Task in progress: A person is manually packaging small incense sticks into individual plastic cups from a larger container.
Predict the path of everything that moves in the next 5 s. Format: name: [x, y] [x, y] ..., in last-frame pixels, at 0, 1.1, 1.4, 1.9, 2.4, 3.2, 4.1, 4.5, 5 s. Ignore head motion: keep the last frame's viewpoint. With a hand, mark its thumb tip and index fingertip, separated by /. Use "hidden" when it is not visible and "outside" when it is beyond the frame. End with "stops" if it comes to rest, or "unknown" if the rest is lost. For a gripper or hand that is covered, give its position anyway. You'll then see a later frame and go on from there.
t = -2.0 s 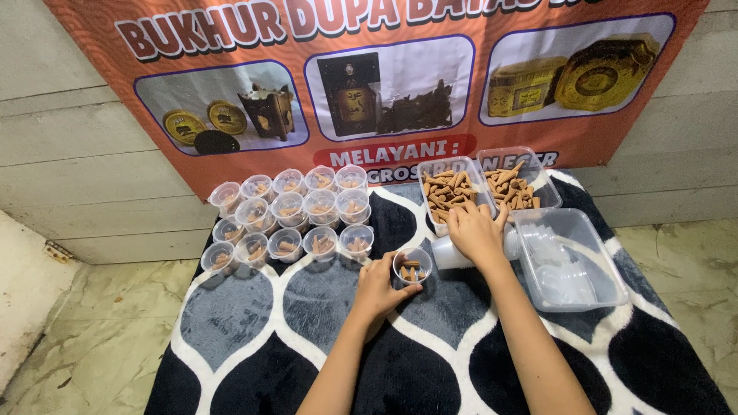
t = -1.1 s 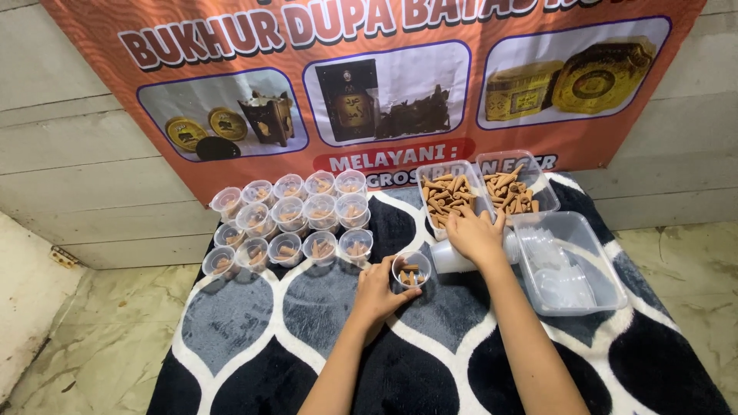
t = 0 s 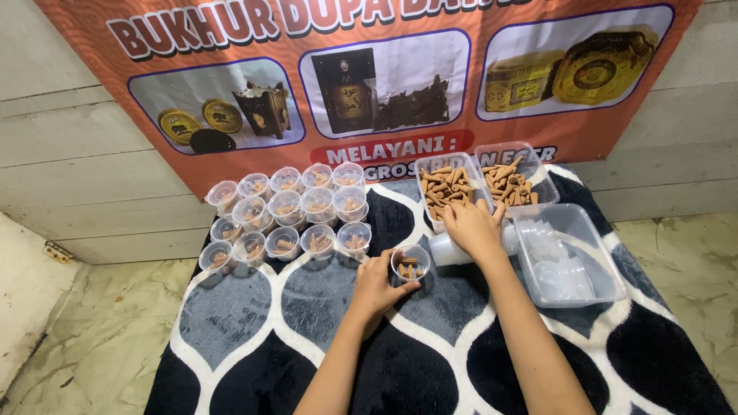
small clear plastic cup: [409, 265] [399, 255] [407, 265] [407, 261] [400, 254] [405, 255] [394, 246] [403, 253] [403, 267]
round clear plastic lid: hidden hidden hidden hidden [546, 245] [494, 193] [392, 239] [403, 246] [402, 263]
brown incense cone: hidden [446, 207] [411, 256] hidden hidden hidden hidden hidden hidden
left hand: [418, 289]/[399, 257] [415, 273]/[395, 247] [418, 284]/[399, 251] [417, 282]/[397, 250] [414, 274]/[393, 247] [416, 274]/[394, 247] [410, 265]/[385, 236] [422, 271]/[404, 242] [390, 258]/[393, 246]
right hand: [444, 208]/[451, 216] [445, 219]/[441, 209] [416, 253]/[420, 248] [445, 229]/[448, 226] [543, 233]/[550, 239] [502, 188]/[502, 191] [403, 257]/[403, 255] [414, 249]/[419, 250] [419, 255]/[410, 255]

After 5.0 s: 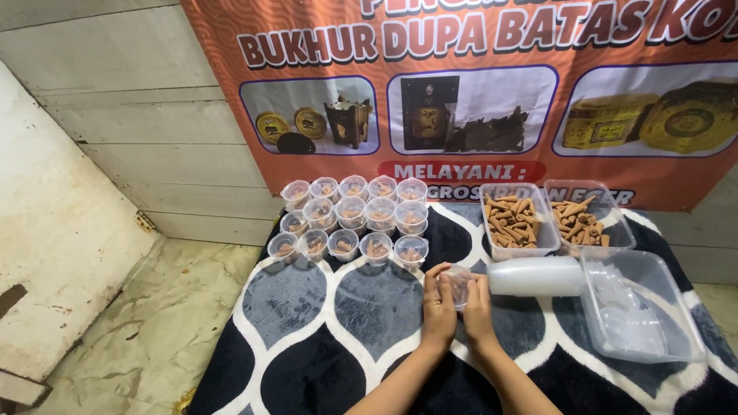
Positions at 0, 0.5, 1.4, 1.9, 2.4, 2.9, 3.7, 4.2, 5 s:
left hand: [446, 277]/[451, 266] [448, 283]/[456, 274] [449, 272]/[447, 287] [447, 272]/[442, 271] [432, 269]/[444, 263] [451, 272]/[456, 267] [455, 272]/[455, 267] stops
right hand: [475, 279]/[465, 278] [470, 274]/[464, 277] [459, 272]/[453, 277] [476, 276]/[457, 269] [476, 276]/[464, 267] [466, 275]/[461, 273] [466, 274]/[461, 275] [492, 271]/[476, 258] [463, 274]/[457, 272]

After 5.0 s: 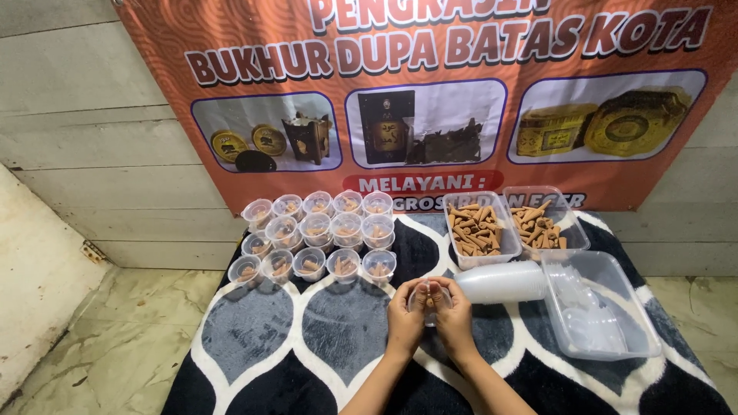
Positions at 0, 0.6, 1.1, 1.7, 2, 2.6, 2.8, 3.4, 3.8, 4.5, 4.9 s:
left hand: [425, 287]/[427, 283] [425, 286]/[427, 283] [428, 289]/[428, 295] [415, 284]/[432, 290] [409, 283]/[423, 293] [430, 286]/[419, 271] [437, 293]/[429, 277] [436, 288]/[431, 274] [435, 285]/[430, 275] [404, 284]/[408, 273] [428, 289]/[428, 282]
right hand: [431, 285]/[426, 284] [434, 285]/[426, 285] [459, 286]/[444, 276] [450, 281]/[443, 282] [426, 290]/[424, 285] [446, 290]/[438, 280] [460, 288]/[455, 274] [443, 289]/[439, 283] [442, 282]/[433, 284] [438, 293]/[435, 283] [436, 293]/[435, 289]

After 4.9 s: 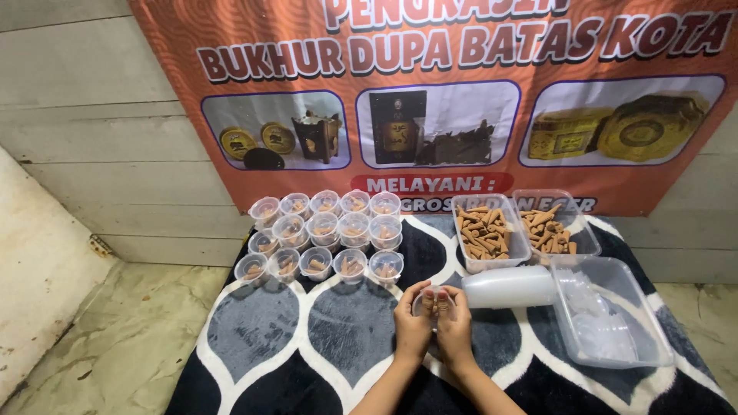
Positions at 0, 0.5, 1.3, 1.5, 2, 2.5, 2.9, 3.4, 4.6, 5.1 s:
small clear plastic cup: [434, 309] [434, 304] [437, 303] [428, 303] [434, 307] [433, 305] [438, 296] [431, 304] [425, 291] [434, 305]
round clear plastic lid: [434, 302] [434, 299] [438, 298] [428, 299] [433, 300] [433, 298] [438, 292] [431, 297] [424, 287] [434, 299]
left hand: [431, 292]/[431, 285] [434, 292]/[431, 285] [420, 290]/[428, 279] [418, 290]/[421, 282] [437, 292]/[432, 281] [439, 292]/[432, 281] [427, 289]/[429, 281] [429, 287]/[431, 285] [403, 282]/[414, 266] [433, 293]/[432, 281]
right hand: [439, 296]/[438, 292] [445, 297]/[439, 291] [443, 295]/[448, 281] [436, 300]/[438, 284] [444, 293]/[435, 295] [447, 292]/[437, 292] [461, 288]/[446, 273] [443, 289]/[440, 290] [445, 284]/[438, 282] [443, 294]/[434, 292]

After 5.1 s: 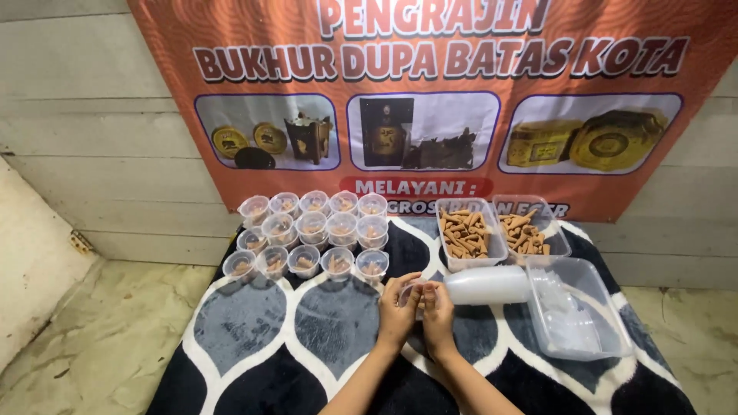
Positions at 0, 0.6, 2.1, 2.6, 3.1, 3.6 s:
small clear plastic cup: [420, 299] [418, 304] [419, 305] [418, 295] [404, 295] [415, 301]
round clear plastic lid: [420, 293] [418, 298] [419, 298] [418, 291] [404, 292] [415, 296]
left hand: [420, 286]/[418, 277] [420, 287]/[417, 280] [422, 288]/[421, 284] [418, 288]/[406, 279] [397, 282]/[402, 275] [415, 286]/[411, 283]

